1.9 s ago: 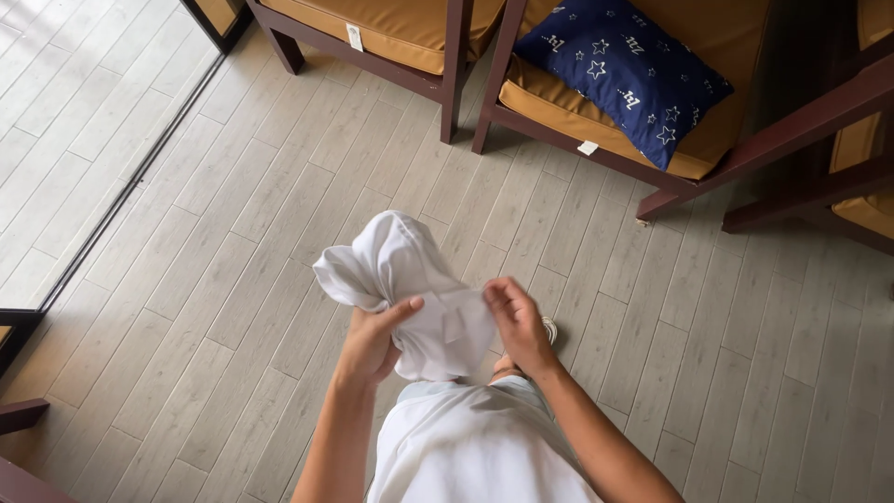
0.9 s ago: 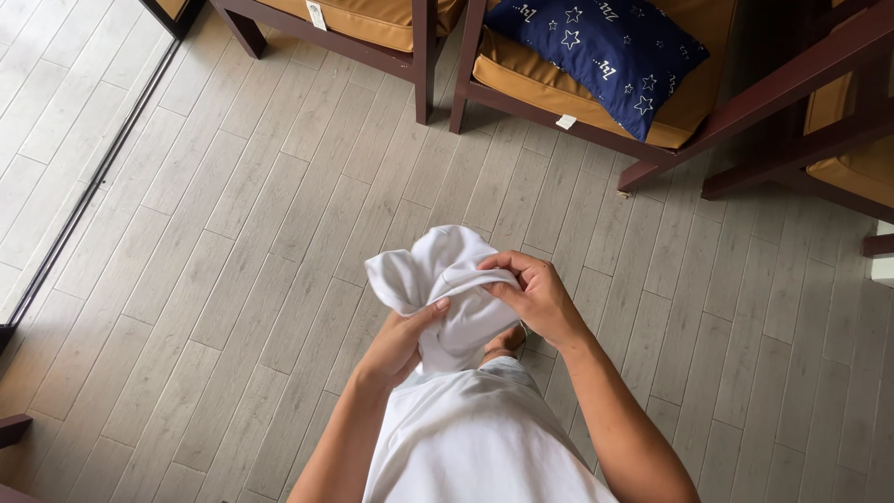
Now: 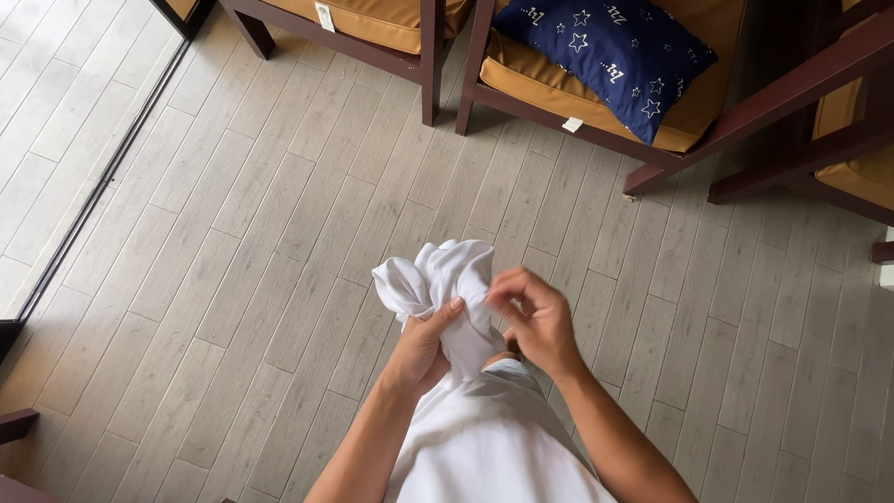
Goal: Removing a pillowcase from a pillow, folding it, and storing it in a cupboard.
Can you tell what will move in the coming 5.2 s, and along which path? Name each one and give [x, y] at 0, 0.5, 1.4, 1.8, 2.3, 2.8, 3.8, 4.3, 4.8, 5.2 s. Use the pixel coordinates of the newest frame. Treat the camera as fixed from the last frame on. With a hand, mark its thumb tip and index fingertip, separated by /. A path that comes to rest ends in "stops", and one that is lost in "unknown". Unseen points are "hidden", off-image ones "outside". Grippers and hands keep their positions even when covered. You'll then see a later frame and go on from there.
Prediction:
white pillowcase: [441, 286] [442, 290] [446, 305] [474, 278] [488, 285] [403, 285] [442, 285] [377, 273] [447, 319] [480, 290]
left hand: [457, 301]/[465, 279] [452, 299]/[466, 289] [430, 324]/[462, 299] [286, 275]/[298, 270] [307, 299]/[308, 268] [446, 286]/[442, 250] [360, 278]/[356, 261] [416, 308]/[433, 295] [415, 296]/[412, 283] [482, 313]/[474, 302]
right hand: [483, 307]/[487, 306] [486, 309]/[490, 303] [468, 341]/[469, 330] [675, 242]/[675, 244] [705, 287]/[695, 278] [457, 328]/[454, 300] [550, 311]/[551, 304] [451, 301]/[447, 290] [474, 333]/[498, 319] [498, 297]/[506, 296]

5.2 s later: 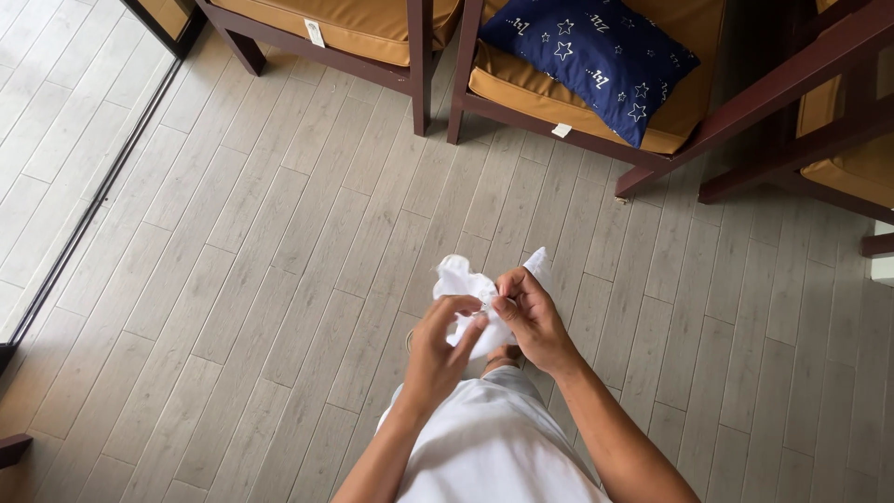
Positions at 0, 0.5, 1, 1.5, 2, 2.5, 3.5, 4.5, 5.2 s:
white pillowcase: [478, 293] [451, 289] [454, 295] [446, 286] [476, 323] [449, 310] [507, 322] [600, 240] [696, 319]
left hand: [480, 316]/[471, 305] [479, 314]/[478, 313] [440, 301]/[444, 310] [468, 319]/[465, 322] [425, 332]/[420, 327] [355, 301]/[345, 281] [473, 295]/[474, 293] [701, 278]/[699, 266] [547, 263]/[555, 257]
right hand: [495, 300]/[503, 299] [483, 328]/[487, 307] [523, 302]/[531, 294] [481, 329]/[480, 305] [554, 280]/[564, 275] [543, 307]/[539, 295] [553, 312]/[551, 301] [667, 303]/[684, 275] outside

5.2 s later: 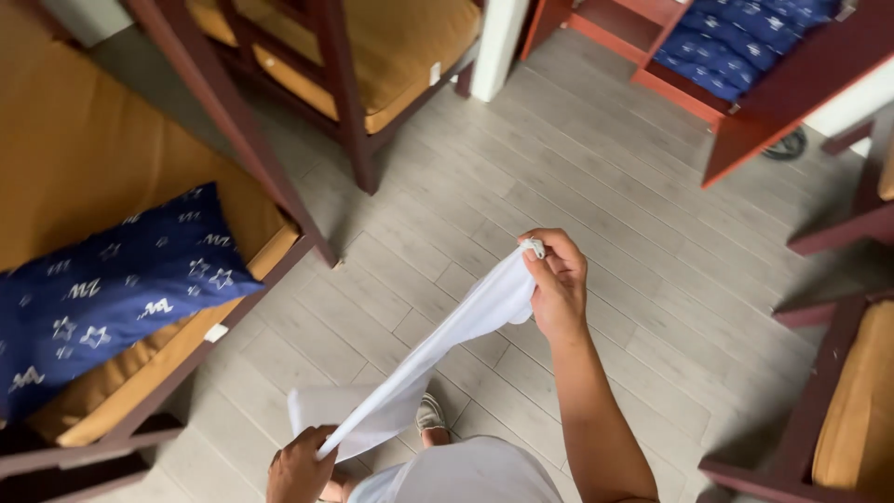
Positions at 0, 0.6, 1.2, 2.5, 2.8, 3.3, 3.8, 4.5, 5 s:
white pillowcase: [426, 356] [466, 338] [310, 412] [394, 453] [394, 438] [390, 443] [315, 386] [275, 461] [331, 411]
left hand: [336, 444]/[334, 427] [265, 422]/[256, 424] [126, 491]/[115, 482] [331, 355]/[337, 346] [326, 359]/[321, 356] [338, 351]/[339, 334] [213, 363]/[199, 364] [93, 474]/[108, 464] [166, 459]/[174, 442]
right hand: [529, 254]/[529, 241] [654, 223]/[652, 220] [484, 277]/[480, 273] [357, 337]/[330, 341] [365, 325]/[341, 318] [334, 334]/[327, 267] [406, 445]/[389, 383] [428, 483]/[431, 450] [457, 331]/[468, 317]

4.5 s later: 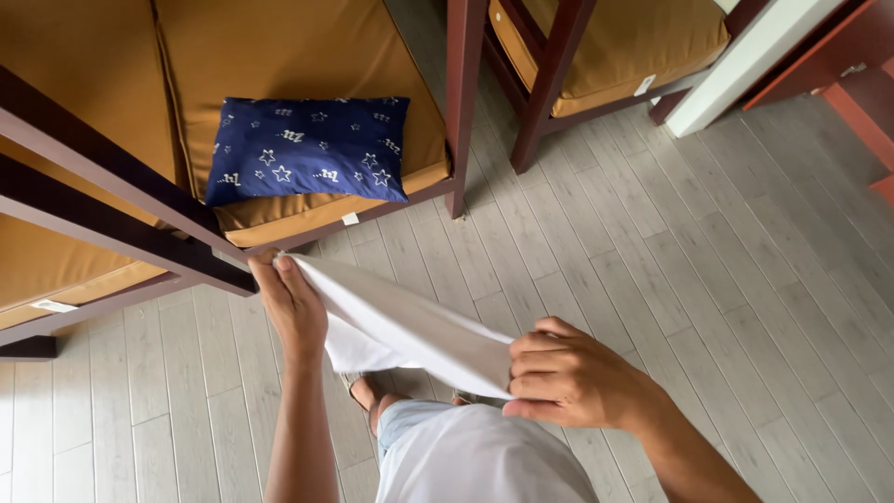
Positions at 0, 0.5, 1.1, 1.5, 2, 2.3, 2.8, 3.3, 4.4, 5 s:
white pillowcase: [398, 328] [456, 318] [416, 370] [560, 344] [546, 300] [480, 303] [523, 312] [487, 292] [482, 337] [480, 314]
left hand: [280, 258]/[285, 259] [332, 277]/[335, 270] [523, 334]/[495, 313] [478, 371]/[473, 349] [398, 342]/[391, 327] [316, 309]/[319, 303] [388, 322]/[374, 304] [327, 294]/[329, 293] [455, 264]/[484, 240] [430, 222]/[446, 218]
right hand: [508, 424]/[523, 401] [594, 318]/[613, 312] [516, 347]/[517, 311] [630, 286]/[625, 272] [714, 262]/[705, 263] [662, 258]/[652, 250] [693, 260]/[686, 254] [679, 257]/[672, 247] [490, 256]/[499, 239] [501, 344]/[507, 300]

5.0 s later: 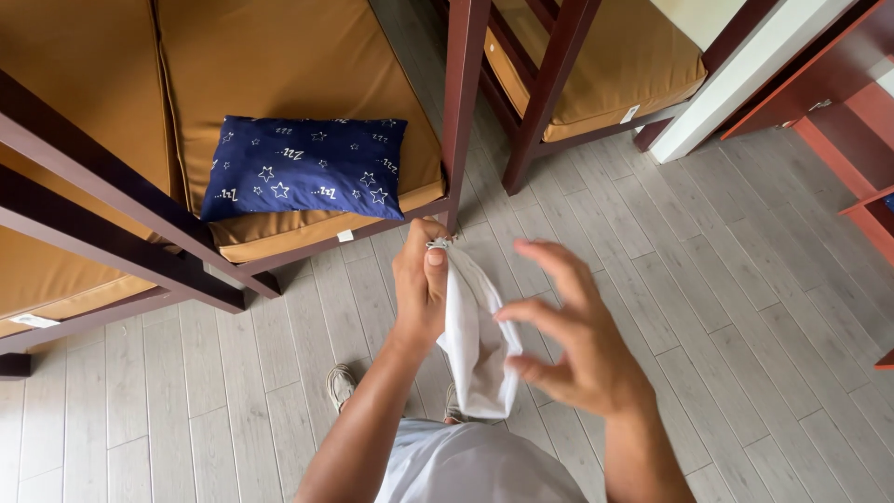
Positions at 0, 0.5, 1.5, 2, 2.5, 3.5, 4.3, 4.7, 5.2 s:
white pillowcase: [478, 335] [455, 328] [510, 319] [517, 322] [441, 355] [454, 358] [437, 349] [452, 334] [458, 349]
left hand: [431, 245]/[446, 242] [398, 233]/[392, 236] [401, 318]/[463, 315] [472, 379]/[473, 314] [433, 348]/[434, 321] [461, 354]/[465, 334] [453, 338]/[442, 304] [454, 318]/[468, 315] [411, 312]/[425, 319]
right hand: [499, 364]/[504, 322] [510, 334]/[533, 312] [565, 266]/[527, 269] [575, 266]/[527, 269] [492, 379]/[505, 330] [493, 346]/[483, 324] [471, 353]/[458, 316] [460, 365]/[454, 314] [506, 368]/[500, 330]

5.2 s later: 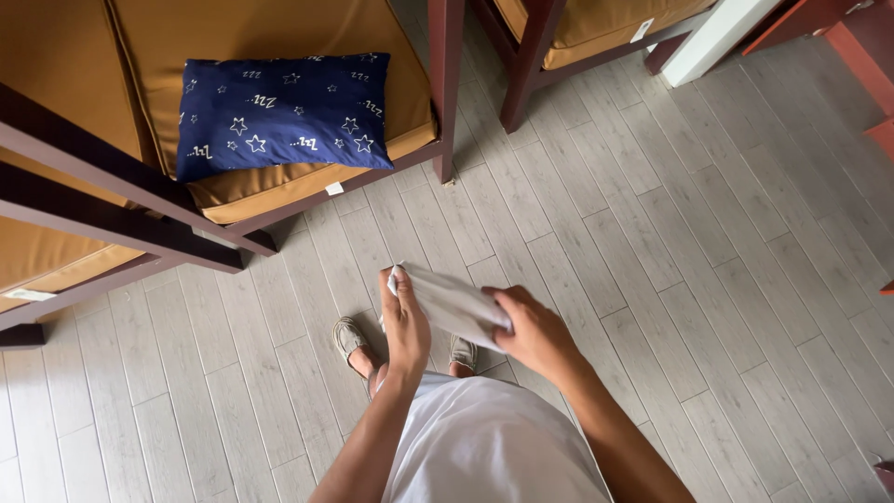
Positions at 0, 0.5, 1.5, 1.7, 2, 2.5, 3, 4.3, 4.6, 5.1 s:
white pillowcase: [450, 307] [430, 308] [498, 296] [443, 304] [456, 296] [489, 284] [498, 276] [490, 260] [499, 266] [559, 251]
left hand: [397, 272]/[413, 278] [375, 283]/[371, 276] [467, 311]/[474, 311] [430, 283]/[436, 280] [426, 275]/[434, 251] [467, 262]/[458, 227] [457, 235]/[464, 224] [440, 221]/[461, 225] [450, 260]/[473, 224] [549, 316]/[593, 287]
right hand: [501, 324]/[493, 286] [517, 306]/[504, 310] [534, 229]/[534, 201] [549, 240]/[539, 229] [515, 293]/[508, 274] [539, 283]/[528, 262] [561, 277]/[550, 273] [567, 234]/[562, 239] [582, 254]/[599, 253] [566, 300]/[556, 290]

